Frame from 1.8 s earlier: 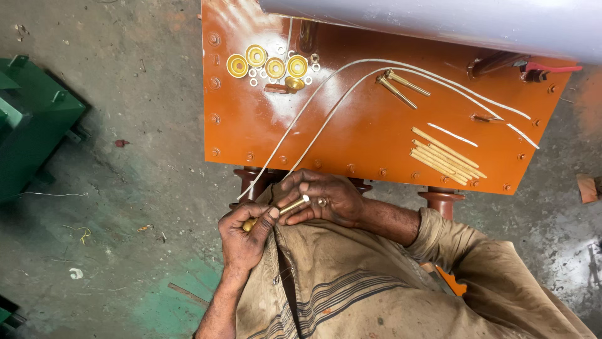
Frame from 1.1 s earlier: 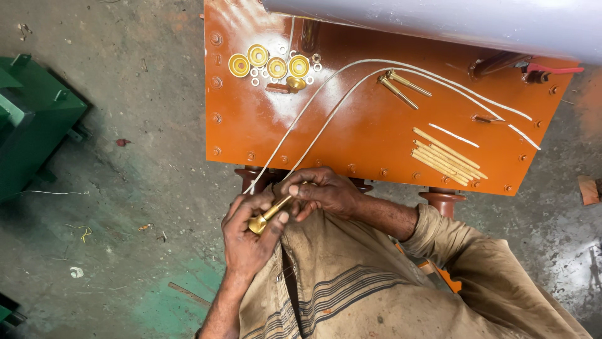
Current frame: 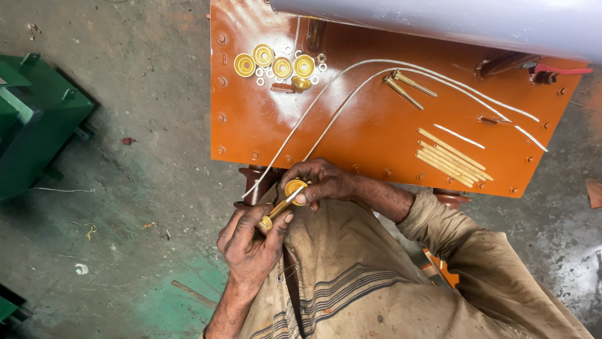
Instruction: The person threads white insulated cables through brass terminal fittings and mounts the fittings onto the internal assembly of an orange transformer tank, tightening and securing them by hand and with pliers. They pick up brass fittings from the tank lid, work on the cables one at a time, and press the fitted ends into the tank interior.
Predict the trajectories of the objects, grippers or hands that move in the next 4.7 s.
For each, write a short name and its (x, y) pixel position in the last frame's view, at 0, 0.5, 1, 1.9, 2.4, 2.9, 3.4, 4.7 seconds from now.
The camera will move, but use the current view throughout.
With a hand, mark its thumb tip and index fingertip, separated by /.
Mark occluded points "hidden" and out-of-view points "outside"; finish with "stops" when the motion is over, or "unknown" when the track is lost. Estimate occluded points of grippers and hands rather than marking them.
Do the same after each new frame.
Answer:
brass terminal stud: (280, 207) (264, 201) (268, 201) (272, 202) (234, 256) (251, 248) (315, 289) hidden
brass cup washer: (296, 190) (302, 165) (284, 71) (305, 65) stops
bunch of brass terminal studs: (408, 88) (408, 88) (408, 88) (399, 83) (398, 85) (291, 235) (336, 323) outside
left hand: (287, 215)/(267, 207) (271, 210)/(251, 208) (272, 211)/(254, 206) (276, 216)/(260, 207) (181, 241)/(212, 240) (241, 244)/(249, 227) (324, 268)/(325, 273) (516, 138)/(518, 132)
right hand: (300, 200)/(284, 190) (301, 179)/(293, 164) (288, 70)/(280, 66) (405, 96)/(419, 65) (394, 92)/(397, 78) (270, 232)/(270, 220) (327, 319)/(336, 298) outside

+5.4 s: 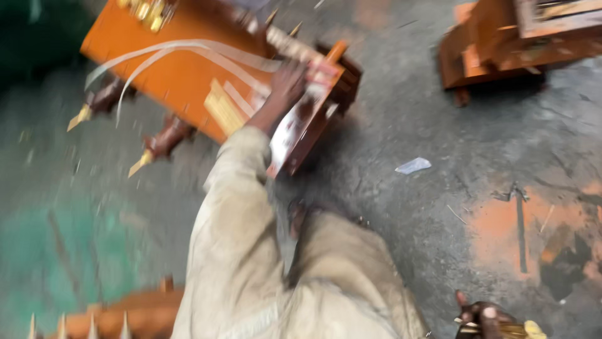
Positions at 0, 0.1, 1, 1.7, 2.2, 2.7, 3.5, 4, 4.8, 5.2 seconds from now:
bunch of brass terminal studs: (513, 330) (511, 319) (534, 202) outside outside (551, 2) outside outside outside outside
long white insulated cable: (183, 43) (191, 47) (594, 70) (520, 61) (562, 69) (562, 96) (564, 89) (585, 64) (590, 49) (594, 16)
left hand: (313, 66)/(317, 39) (327, 40)/(333, 13) outside outside outside (569, 101)/(567, 93) (573, 88)/(574, 80) outside outside outside
right hand: (489, 302)/(473, 313) (524, 296)/(506, 299) (529, 195)/(524, 189) outside outside outside outside outside outside outside

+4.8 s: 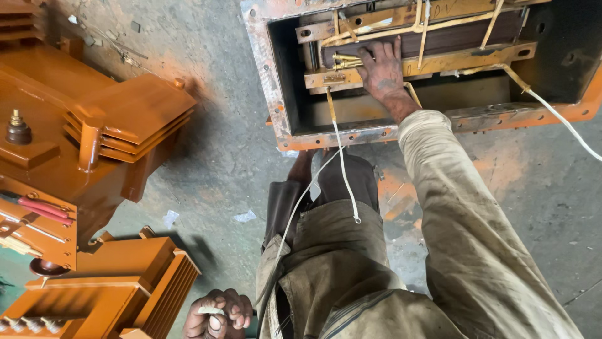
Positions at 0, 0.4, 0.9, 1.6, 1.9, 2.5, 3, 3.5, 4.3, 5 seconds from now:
long white insulated cable: (286, 231) (271, 225) (214, 267) (196, 235) (220, 260) (355, 317) outside outside (102, 315) hidden
red-handled pliers: (36, 207) (36, 207) (36, 207) (27, 203) (36, 196) (166, 252) outside outside (135, 321) (175, 295)
left hand: (216, 316)/(221, 304) (229, 301)/(229, 291) (217, 280)/(214, 268) (72, 186)/(35, 184) (77, 175)/(25, 181) (178, 260)/(168, 234) outside outside (116, 338)/(109, 322) unknown
right hand: (349, 63)/(349, 38) (358, 52)/(380, 13) unknown

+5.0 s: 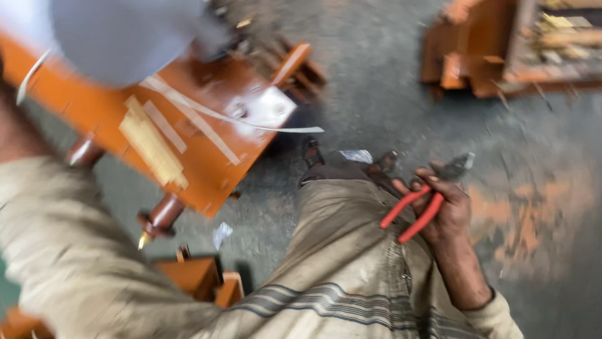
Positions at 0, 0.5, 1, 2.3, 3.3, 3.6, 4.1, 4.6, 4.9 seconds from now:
red-handled pliers: (428, 195) (473, 206) (594, 226) outside outside outside outside outside outside
right hand: (435, 181)/(433, 162) (481, 194)/(473, 183) (567, 224)/(555, 211) outside outside outside outside outside outside

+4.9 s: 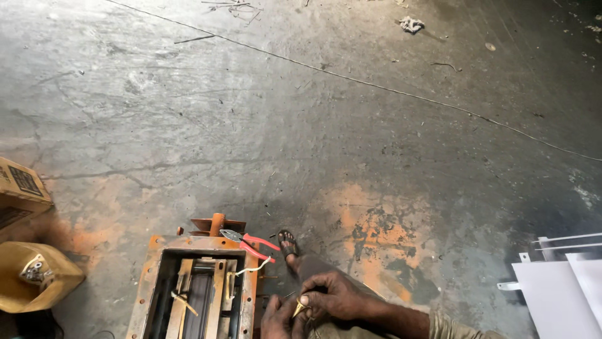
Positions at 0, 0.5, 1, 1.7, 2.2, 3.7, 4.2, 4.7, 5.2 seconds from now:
brass terminal stud: (299, 308) (305, 321) (306, 326) (309, 314) (317, 295) (308, 247) (296, 245) (292, 238) (292, 242)
left hand: (304, 312)/(299, 294) (308, 325)/(300, 311) (307, 319)/(311, 317) (311, 308)/(318, 304) (320, 300)/(316, 294) (316, 250)/(316, 251) (298, 240)/(299, 236) (296, 238)/(291, 231) (295, 241)/(293, 231)
right hand: (303, 299)/(302, 301) (306, 319)/(304, 318) (316, 311)/(315, 303) (318, 295)/(317, 290) (322, 289)/(321, 284) (305, 235)/(297, 239) (272, 234)/(270, 241) (276, 241)/(275, 248) (280, 241)/(278, 249)

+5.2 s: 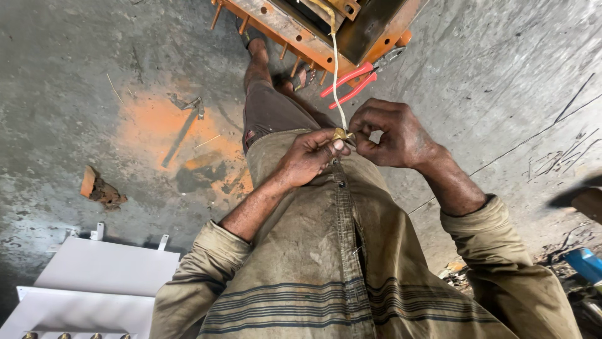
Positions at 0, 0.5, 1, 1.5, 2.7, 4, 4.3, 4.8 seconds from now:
brass terminal stud: (339, 137) (323, 137) (322, 121) (317, 146) (333, 139) (337, 134) stops
white lead wire with looped end: (336, 89) (336, 82) (335, 75) (335, 85) (341, 83) (340, 77) stops
left hand: (340, 144)/(349, 144) (340, 128)/(344, 136) (332, 130)/(338, 135) (332, 139)/(337, 139) (348, 130)/(354, 130) stops
right hand: (360, 137)/(355, 132) (359, 133)/(352, 126) (344, 131)/(338, 126) (342, 136)/(344, 131) (362, 128)/(359, 125) (358, 119)/(364, 126) (352, 123)/(366, 124) (352, 123)/(364, 123)

